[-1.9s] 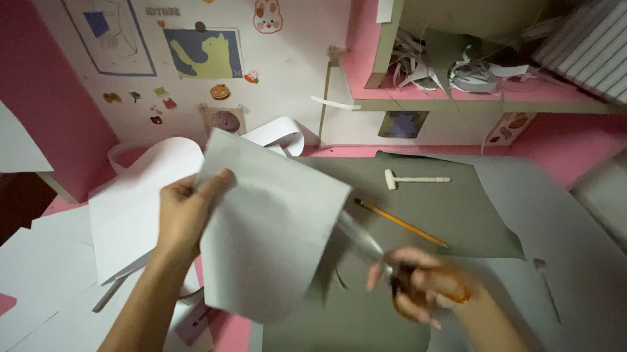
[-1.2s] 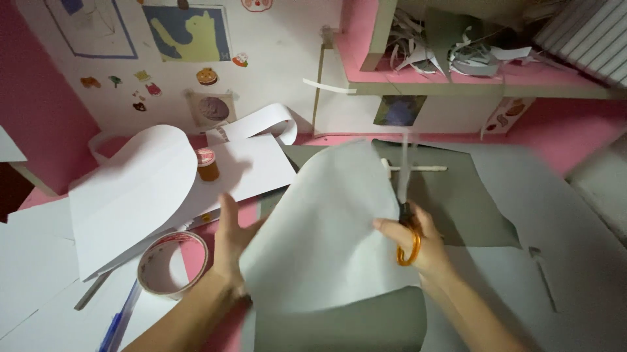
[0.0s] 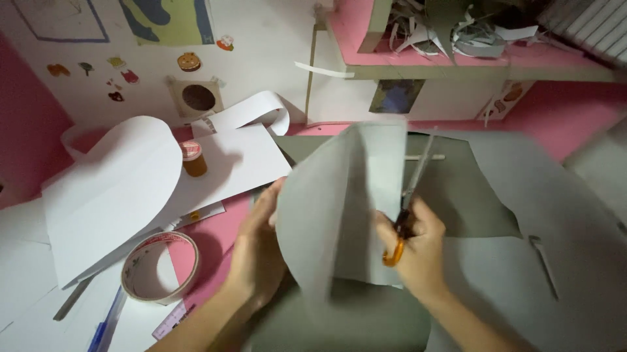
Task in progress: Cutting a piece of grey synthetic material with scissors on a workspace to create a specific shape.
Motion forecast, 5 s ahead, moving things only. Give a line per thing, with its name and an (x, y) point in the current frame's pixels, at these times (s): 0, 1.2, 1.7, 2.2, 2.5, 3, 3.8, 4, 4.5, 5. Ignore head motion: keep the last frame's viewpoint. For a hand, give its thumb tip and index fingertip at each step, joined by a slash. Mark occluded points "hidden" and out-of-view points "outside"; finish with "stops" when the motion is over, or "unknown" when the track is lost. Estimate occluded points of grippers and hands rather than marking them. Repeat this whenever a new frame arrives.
grey synthetic material piece: (341, 215) (333, 224) (249, 156) (263, 162) (269, 164) (272, 164) (272, 163) (269, 162) stops
orange-handled scissors: (404, 213) (398, 210) (373, 251) (360, 247) (363, 247) (363, 245) stops
left hand: (275, 186)/(308, 183) (317, 246)/(318, 246) (226, 171)/(209, 205) (238, 178)/(221, 209) (239, 179)/(226, 209) (240, 179)/(228, 210) (240, 181)/(221, 211) (238, 178)/(240, 199) (236, 176)/(232, 199) (232, 179)/(220, 207)
right hand: (377, 215)/(386, 218) (370, 216)/(375, 204) (358, 275)/(356, 271) (338, 261)/(351, 273) (341, 262)/(351, 271) (341, 257)/(357, 266) (338, 257)/(363, 265) (339, 258)/(359, 265) (338, 258)/(357, 266) (336, 257)/(362, 261)

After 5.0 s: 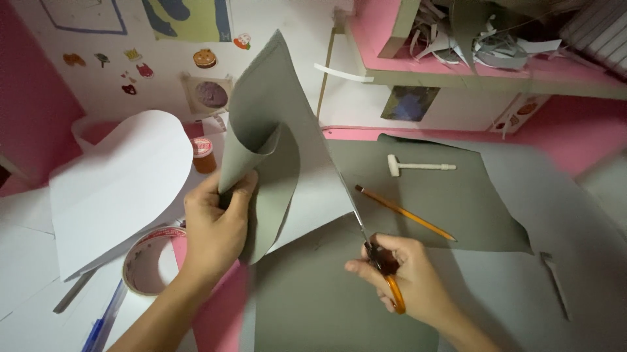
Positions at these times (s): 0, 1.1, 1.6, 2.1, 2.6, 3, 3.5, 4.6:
grey synthetic material piece: (282, 160) (291, 186) (309, 201) (305, 197) (304, 193) (302, 186) (312, 191) (312, 192)
orange-handled scissors: (372, 249) (377, 251) (381, 250) (380, 249) (379, 247) (378, 248) (385, 249) (386, 247)
left hand: (247, 178)/(233, 206) (296, 206)/(265, 165) (274, 214)/(260, 225) (279, 209)/(259, 226) (283, 206)/(260, 227) (282, 203)/(268, 222) (295, 209)/(288, 218) (299, 211)/(294, 194)
right hand: (346, 264)/(373, 269) (355, 258)/(371, 272) (356, 258)/(374, 272) (354, 254)/(375, 270) (353, 255)/(373, 267) (351, 258)/(376, 267) (355, 255)/(359, 258) (364, 259)/(376, 268)

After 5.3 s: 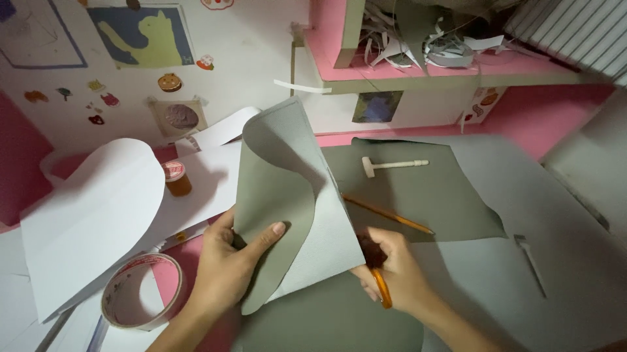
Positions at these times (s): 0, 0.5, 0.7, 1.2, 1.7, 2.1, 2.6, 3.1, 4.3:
grey synthetic material piece: (293, 208) (291, 208) (291, 208) (302, 216) stops
right hand: (347, 265)/(346, 262) (367, 276)/(348, 268) (365, 279)/(365, 270) (363, 269)/(352, 262) (367, 268)/(358, 270) (360, 268)/(361, 269) (345, 266)/(357, 270) (368, 272)/(358, 268) (371, 277)/(357, 271)

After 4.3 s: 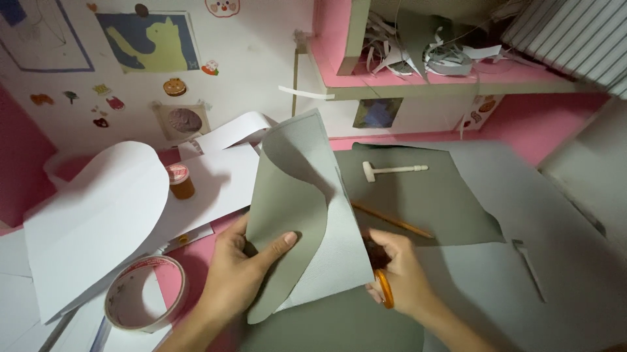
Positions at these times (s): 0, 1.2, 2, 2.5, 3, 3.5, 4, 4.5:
grey synthetic material piece: (306, 220) (305, 219) (305, 220) (308, 223) (313, 230) (311, 230) (327, 237) (325, 238)
left hand: (293, 237)/(288, 210) (290, 235)/(287, 211) (289, 235)/(288, 214) (291, 237)/(292, 217) (299, 241)/(301, 230) (293, 233)/(297, 223) (300, 240)/(309, 234) (299, 239)/(307, 231)
right hand: (372, 280)/(359, 273) (350, 262)/(368, 272) (365, 273)/(348, 266) (365, 272)/(352, 266) (355, 260)/(350, 257) (346, 257)/(341, 243) (355, 247)/(347, 237) (359, 252)/(356, 251)

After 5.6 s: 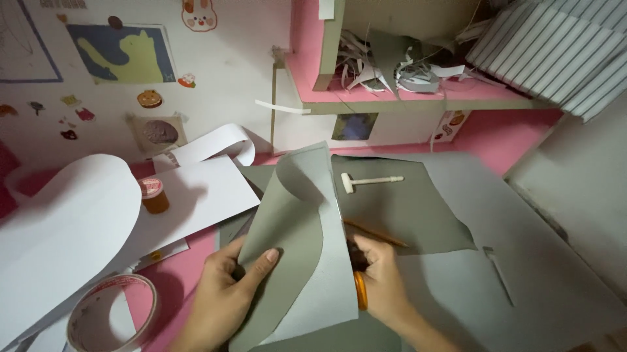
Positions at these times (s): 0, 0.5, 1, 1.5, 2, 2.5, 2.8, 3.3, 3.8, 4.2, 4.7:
grey synthetic material piece: (299, 250) (302, 252) (308, 255) (307, 255) (305, 253) (304, 252) (304, 252) (303, 251) (308, 255) (314, 259) (313, 257)
orange-handled scissors: (356, 260) (360, 253) (364, 254) (364, 255) (361, 255) (361, 257) (362, 257) (361, 257) (364, 256) (368, 255) (366, 251)
left hand: (276, 253)/(284, 244) (278, 255)/(287, 242) (284, 259)/(293, 253) (282, 258)/(293, 250) (282, 257)/(292, 246) (280, 258)/(291, 249) (281, 257)/(290, 249) (280, 257)/(289, 247) (283, 259)/(292, 246) (289, 265)/(300, 253) (288, 264)/(298, 255)
right hand: (335, 268)/(334, 268) (336, 249)/(338, 263) (331, 253)/(332, 254) (330, 257)/(327, 245) (336, 257)/(326, 237) (334, 259)/(324, 238) (331, 258)/(323, 232) (332, 258)/(324, 235) (334, 254)/(325, 237) (362, 261)/(339, 248) (339, 252)/(336, 232)

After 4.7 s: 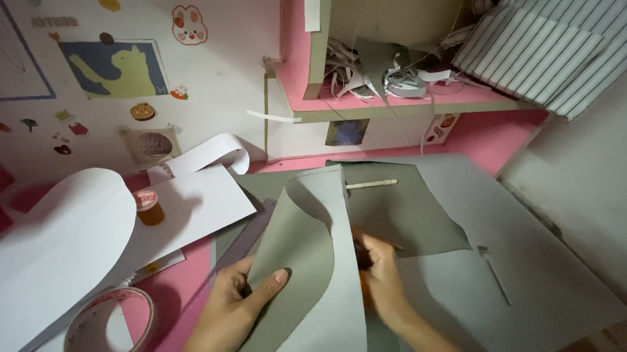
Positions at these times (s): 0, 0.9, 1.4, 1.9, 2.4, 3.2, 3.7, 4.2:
grey synthetic material piece: (310, 265) (309, 263) (309, 266) (319, 271) (318, 272) (232, 254) (278, 288) (297, 262)
orange-handled scissors: (362, 257) (361, 256) (365, 257) (370, 251) (371, 250) (368, 257) (359, 240) (386, 223)
left hand: (284, 273)/(295, 264) (282, 272)/(294, 261) (280, 270)/(297, 270) (290, 277)/(302, 284) (290, 277)/(301, 283) (173, 246)/(187, 219) (170, 245)/(204, 242) (268, 269)/(268, 248)
right hand: (335, 259)/(332, 239) (343, 260)/(333, 239) (339, 253)/(343, 262) (343, 252)/(343, 249) (343, 252)/(340, 238) (355, 281)/(349, 278) (333, 257)/(338, 244) (357, 232)/(364, 223)

